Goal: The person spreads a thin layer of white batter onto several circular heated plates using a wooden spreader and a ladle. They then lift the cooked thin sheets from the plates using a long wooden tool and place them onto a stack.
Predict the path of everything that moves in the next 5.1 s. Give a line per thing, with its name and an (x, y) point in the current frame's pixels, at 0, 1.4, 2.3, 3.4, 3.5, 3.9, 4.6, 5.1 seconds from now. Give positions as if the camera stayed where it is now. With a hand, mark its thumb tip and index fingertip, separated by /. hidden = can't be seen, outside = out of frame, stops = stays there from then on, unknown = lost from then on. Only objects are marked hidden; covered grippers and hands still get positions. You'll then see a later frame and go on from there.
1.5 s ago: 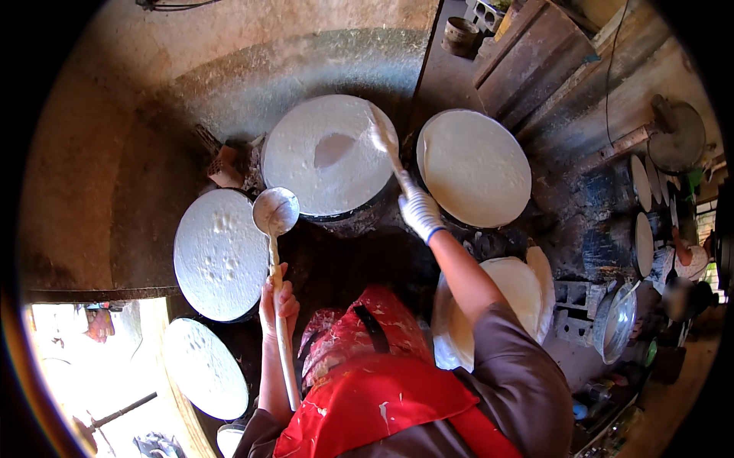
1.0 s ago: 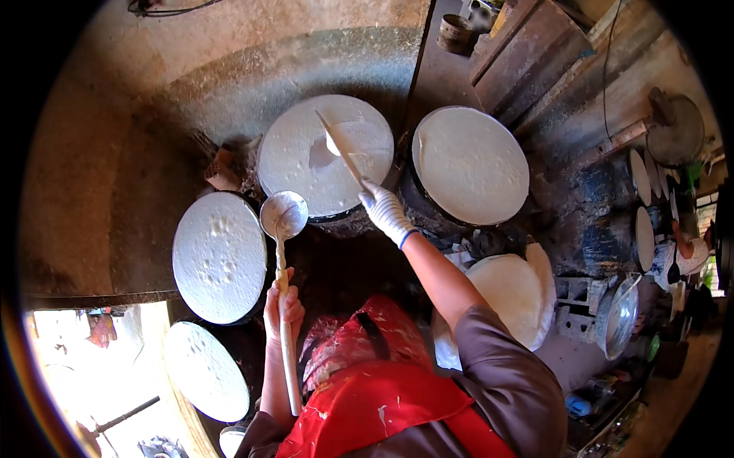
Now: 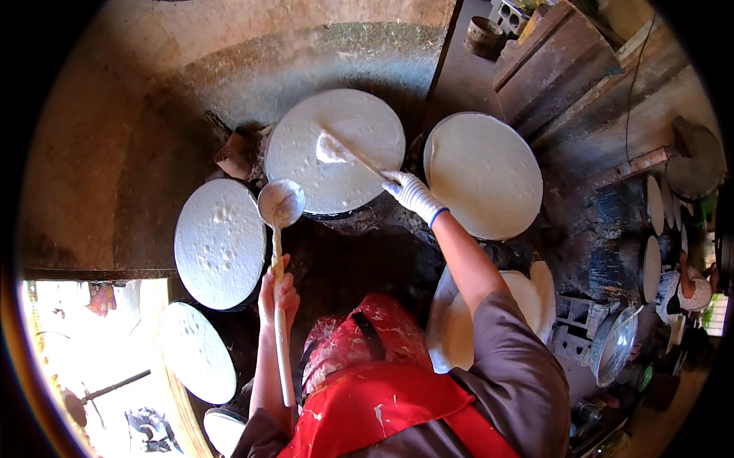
long-handled metal ladle: (278, 263) (243, 219) (327, 240) (317, 239) (332, 239) (403, 272) (365, 333) (331, 369)
long flat wooden spreader: (358, 158) (339, 193) (412, 117) (575, 176) (611, 243) (521, 386) (521, 313) (356, 320)
thin round pale sheet: (483, 175) (483, 175) (483, 175) (540, 178) (565, 211) (493, 320) (484, 313) (484, 313)
left hand: (269, 269)/(287, 255) (238, 209)/(255, 200) (314, 246)/(340, 235) (304, 240)/(330, 240) (319, 239)/(345, 242) (392, 269)/(415, 274) (356, 336)/(376, 328) (330, 375)/(337, 364)
right hand: (387, 186)/(386, 175) (346, 246)/(352, 229) (422, 159)/(436, 157) (537, 192)/(532, 203) (571, 242)/(563, 248) (494, 374)/(484, 375) (489, 345)/(478, 347) (388, 356)/(385, 352)

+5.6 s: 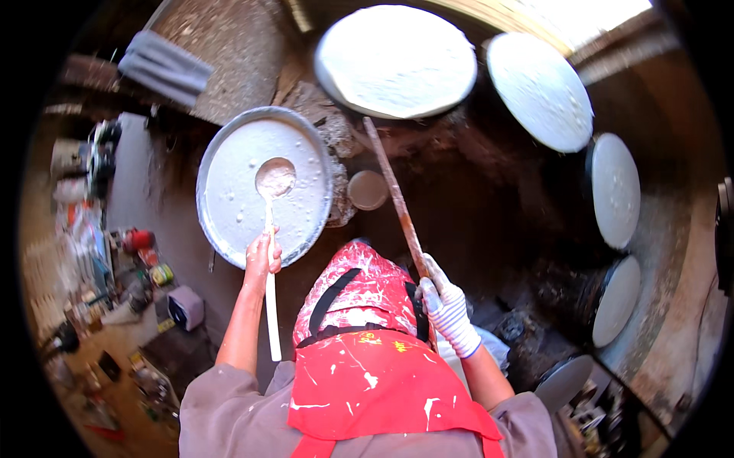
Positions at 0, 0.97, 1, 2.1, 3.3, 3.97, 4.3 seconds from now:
long-handled metal ladle: (270, 235) (189, 212) (196, 204) (181, 183) (200, 212) (430, 228) (557, 384)
long flat wooden spreader: (397, 198) (372, 160) (370, 158) (232, 184) (227, 165) (519, 300) (519, 437)
left hand: (268, 235)/(277, 231) (202, 216)/(192, 203) (207, 213)/(200, 203) (176, 179)/(197, 173) (196, 203)/(210, 203) (430, 230)/(432, 237) (560, 388)/(552, 389)
right hand: (426, 284)/(428, 259) (406, 244)/(407, 222) (405, 245)/(407, 222) (291, 268)/(286, 231) (276, 295)/(283, 257) (444, 366)/(466, 355) (474, 434)/(482, 441)

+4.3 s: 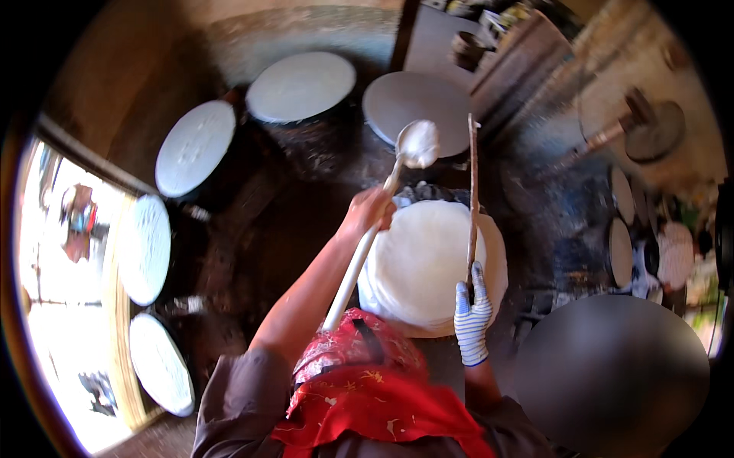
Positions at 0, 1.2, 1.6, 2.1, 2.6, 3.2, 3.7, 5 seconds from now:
long-handled metal ladle: (385, 195) (438, 100) (427, 93) (403, 87) (381, 94) (364, 96) (347, 103) (332, 114)
long flat wooden spreader: (474, 204) (451, 160) (446, 131) (430, 118) (421, 106) (457, 115) (449, 107) (431, 123)
left hand: (388, 190)/(394, 196) (430, 106)/(443, 95) (423, 95)/(433, 87) (406, 91)/(413, 80) (388, 95)/(390, 90) (370, 92)/(372, 95) (349, 100)/(350, 105) (332, 111)/(335, 115)
right hand: (461, 282)/(475, 262) (404, 184)/(418, 185) (419, 143)/(429, 147) (413, 144)/(422, 146) (415, 141)/(421, 141) (445, 145)/(448, 143) (449, 139)/(451, 138) (443, 163)/(443, 158)

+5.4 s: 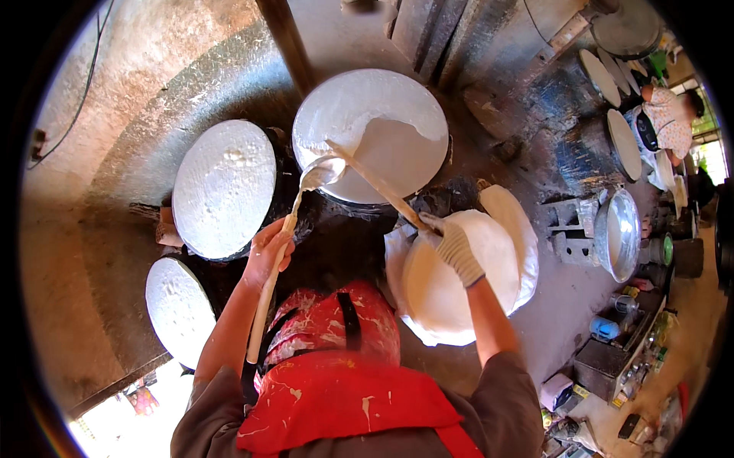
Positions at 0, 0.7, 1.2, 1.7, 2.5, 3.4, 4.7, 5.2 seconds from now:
long-handled metal ladle: (287, 231) (253, 242) (272, 242) (311, 250) (318, 251) (330, 247) (311, 177) (330, 196)
long flat wooden spreader: (375, 185) (353, 199) (354, 205) (429, 163) (405, 206) (429, 149) (401, 160) (396, 193)
left hand: (288, 231)/(295, 220) (249, 245)/(265, 229) (268, 247)/(284, 232) (302, 257)/(319, 243) (312, 259)/(326, 246) (324, 255)/(339, 240) (309, 171)/(322, 167) (340, 176)/(344, 182)
right hand: (429, 229)/(429, 215) (355, 245)/(350, 244) (382, 248)/(374, 257) (447, 211)/(442, 228) (452, 236)/(447, 251) (435, 188)/(439, 172) (439, 190)/(433, 184) (417, 225)/(406, 222)

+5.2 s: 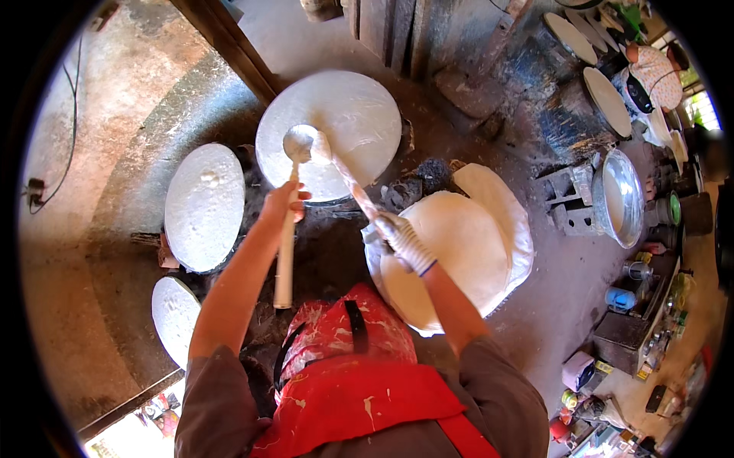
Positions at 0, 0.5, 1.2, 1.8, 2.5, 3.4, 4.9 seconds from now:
long-handled metal ladle: (291, 200) (258, 211) (238, 257) (275, 385) (326, 406) (349, 408) (408, 418)
long flat wooden spreader: (353, 187) (364, 173) (276, 222) (348, 193) (221, 392) outside (302, 339)
thin round sheet with a browned side: hidden hidden hidden outside outside outside (367, 324)
left hand: (297, 180)/(304, 185) (251, 189)/(268, 179) (227, 238)/(241, 225) (271, 389)/(272, 375) (318, 408)/(314, 398) (341, 410)/(338, 402) (402, 420)/(400, 416)
right hand: (378, 215)/(371, 214) (375, 224)/(376, 208) (332, 290)/(325, 271) (393, 248)/(390, 228) (270, 385)/(267, 376) outside (341, 344)/(347, 341)

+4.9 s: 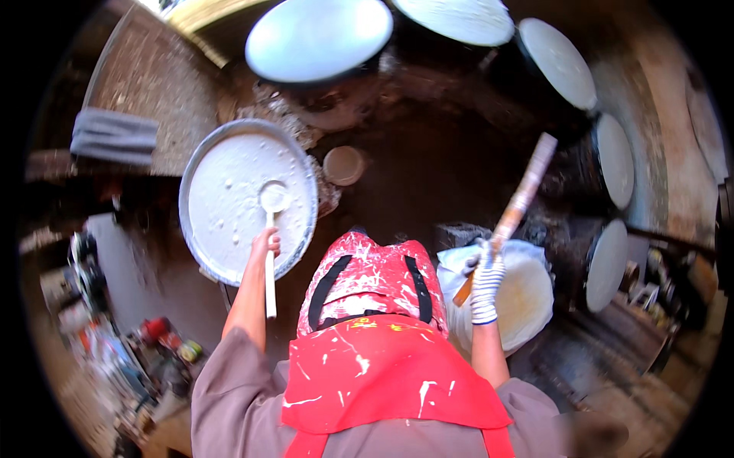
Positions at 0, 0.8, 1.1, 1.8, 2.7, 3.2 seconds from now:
long-handled metal ladle: (270, 235) (205, 263) (245, 263) (242, 326) (235, 366) (223, 359)
long flat wooden spreader: (516, 206) (350, 160) (337, 166) hidden hidden hidden
flat yellow brush: hidden (208, 275) (208, 275) (208, 275) (181, 277) (210, 238)
left hand: (271, 226)/(276, 225) (219, 272)/(195, 261) (245, 259)/(240, 251) (240, 334)/(244, 316) (237, 373)/(233, 359) (224, 366)/(222, 351)
right hand: (487, 247)/(477, 249) (392, 213)/(392, 216) (392, 209)/(391, 213) (318, 199)/(326, 188) (201, 271)/(189, 264) (225, 240)/(218, 228)

